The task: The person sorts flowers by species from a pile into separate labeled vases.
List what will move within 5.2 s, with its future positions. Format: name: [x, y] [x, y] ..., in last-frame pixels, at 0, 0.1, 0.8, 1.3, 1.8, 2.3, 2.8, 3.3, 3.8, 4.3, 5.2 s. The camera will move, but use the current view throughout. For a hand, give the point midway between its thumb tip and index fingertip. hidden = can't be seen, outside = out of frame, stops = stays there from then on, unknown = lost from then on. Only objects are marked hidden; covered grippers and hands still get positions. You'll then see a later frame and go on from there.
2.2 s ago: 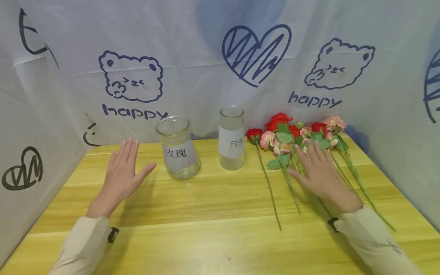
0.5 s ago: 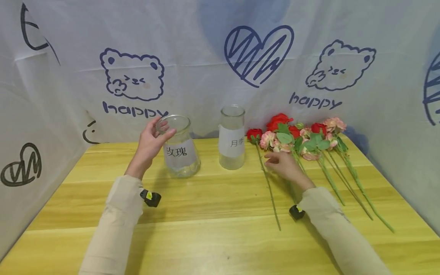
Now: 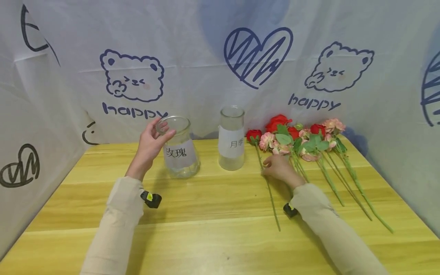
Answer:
small red rose with bare stem: [254, 136] [254, 136] [252, 128] [260, 112] [279, 99] [295, 93] [315, 92] [321, 88] [320, 74] [318, 68] [285, 58]
right hand: [259, 166] [259, 169] [258, 164] [263, 154] [268, 144] [269, 139] [268, 130] [267, 120] [261, 105] [252, 92] [226, 90]

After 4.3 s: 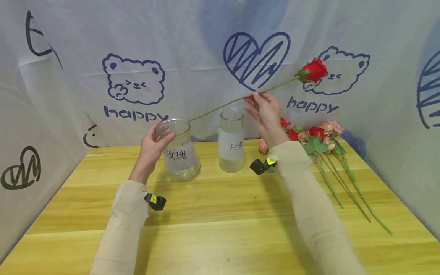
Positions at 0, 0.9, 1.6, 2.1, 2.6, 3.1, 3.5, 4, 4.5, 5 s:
small red rose with bare stem: [314, 71] [283, 62] [269, 57] [222, 31] [184, 64] [172, 63] stops
right hand: [250, 95] [225, 92] [215, 94] [198, 95] [184, 101] [187, 106] [196, 94] [226, 95] [252, 105] [269, 128]

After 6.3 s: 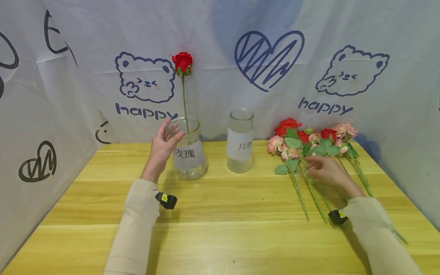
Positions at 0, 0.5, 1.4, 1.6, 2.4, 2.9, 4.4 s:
large red rose with leaves: [287, 127] [287, 126] [290, 105] [293, 100] [320, 86] [342, 83] [345, 57]
right hand: [298, 164] [297, 165] [297, 155] [296, 153] [297, 144] [296, 133] [276, 102]

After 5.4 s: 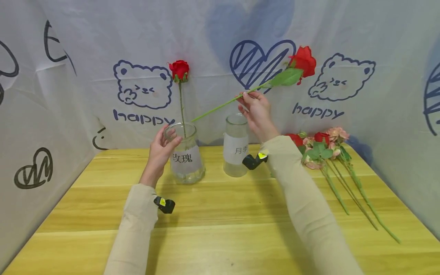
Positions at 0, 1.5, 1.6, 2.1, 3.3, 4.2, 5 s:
large red rose with leaves: [302, 62] [223, 27] [214, 25] [169, 59] [148, 84] stops
right hand: [242, 95] [198, 100] [194, 100] [182, 113] [209, 108] [252, 121] [293, 150]

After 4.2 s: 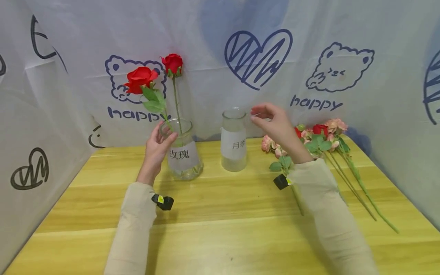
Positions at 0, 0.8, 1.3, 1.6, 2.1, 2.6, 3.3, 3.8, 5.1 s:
large red rose with leaves: [297, 133] [297, 133] [297, 133] [297, 133] [288, 134] [287, 132] [303, 104] [332, 98] [348, 100]
right hand: [249, 116] [291, 144] [297, 158] [296, 161] [295, 165] [297, 162] [299, 145] [305, 136] [297, 123]

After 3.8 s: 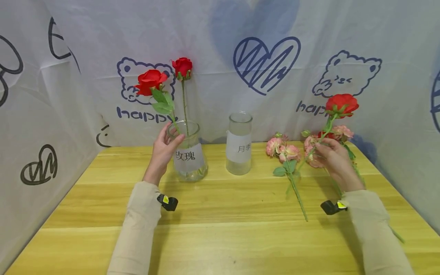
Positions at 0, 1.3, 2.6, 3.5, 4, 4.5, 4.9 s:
large red rose with leaves: [342, 105] [358, 107] [343, 81] [312, 66] [286, 70] [273, 70] [265, 59]
right hand: [311, 142] [303, 128] [282, 101] [257, 94] [235, 96] [223, 100] [216, 99]

